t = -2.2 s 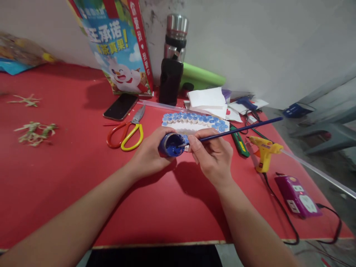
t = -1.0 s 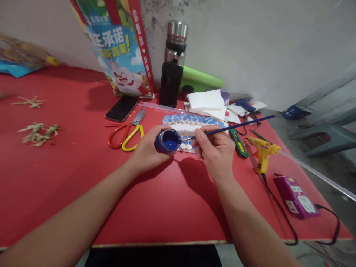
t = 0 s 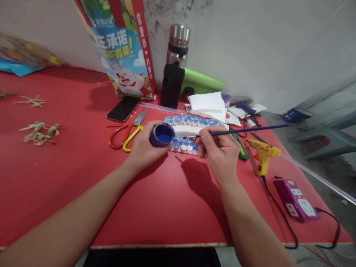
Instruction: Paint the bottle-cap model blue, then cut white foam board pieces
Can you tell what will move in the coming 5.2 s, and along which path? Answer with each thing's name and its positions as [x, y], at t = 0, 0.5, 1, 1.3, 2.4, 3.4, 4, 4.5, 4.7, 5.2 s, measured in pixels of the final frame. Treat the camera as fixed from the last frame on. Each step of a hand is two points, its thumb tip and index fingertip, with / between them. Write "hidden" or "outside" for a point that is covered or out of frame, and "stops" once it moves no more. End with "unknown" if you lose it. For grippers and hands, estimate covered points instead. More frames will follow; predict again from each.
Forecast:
small jar of blue paint: [162, 135] [157, 131] stops
long blue paintbrush: [236, 131] [214, 132] [207, 134] [208, 134] [209, 133] [206, 133] [210, 134] [207, 134] [208, 133] [210, 132]
left hand: [172, 144]/[165, 127] [167, 139]/[158, 123] stops
right hand: [203, 131]/[202, 136] [191, 134]/[190, 141] [186, 137]/[186, 143] stops

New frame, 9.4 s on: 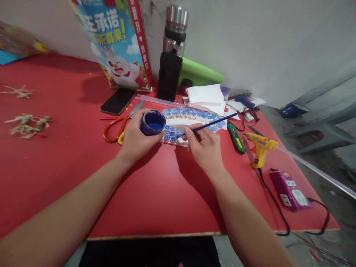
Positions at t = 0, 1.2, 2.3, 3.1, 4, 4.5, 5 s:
long blue paintbrush: [207, 125] [205, 126] [206, 125] [202, 127] [206, 126] [206, 124] [200, 123]

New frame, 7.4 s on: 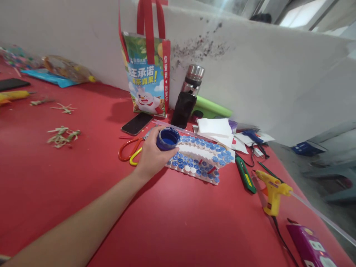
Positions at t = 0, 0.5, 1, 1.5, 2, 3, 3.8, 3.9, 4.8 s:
small jar of blue paint: [167, 139] [161, 137] [164, 139] [183, 161] [185, 164] [184, 163] [174, 148] [172, 146] [171, 144]
long blue paintbrush: hidden hidden [288, 171] [263, 169] [239, 165] [250, 164] [251, 163] [241, 163] [224, 162]
left hand: [178, 147]/[170, 132] [172, 144]/[163, 130] [176, 149]/[168, 133] [186, 171]/[190, 151] [181, 174]/[193, 159] [184, 173]/[193, 158] [181, 158]/[178, 141] [179, 155]/[174, 137] [178, 154]/[174, 137]

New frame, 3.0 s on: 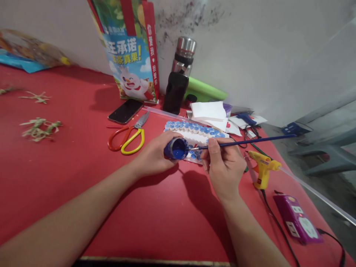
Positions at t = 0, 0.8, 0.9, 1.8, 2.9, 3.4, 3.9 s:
small jar of blue paint: [176, 148] [165, 134] [162, 132] stops
long blue paintbrush: [241, 142] [242, 141] [232, 143] [216, 143] stops
left hand: [176, 159]/[185, 143] [173, 144]/[168, 126] [170, 141]/[164, 122] stops
right hand: [210, 142]/[210, 148] [213, 140]/[209, 146] [205, 142]/[203, 147] [197, 143]/[195, 149] stops

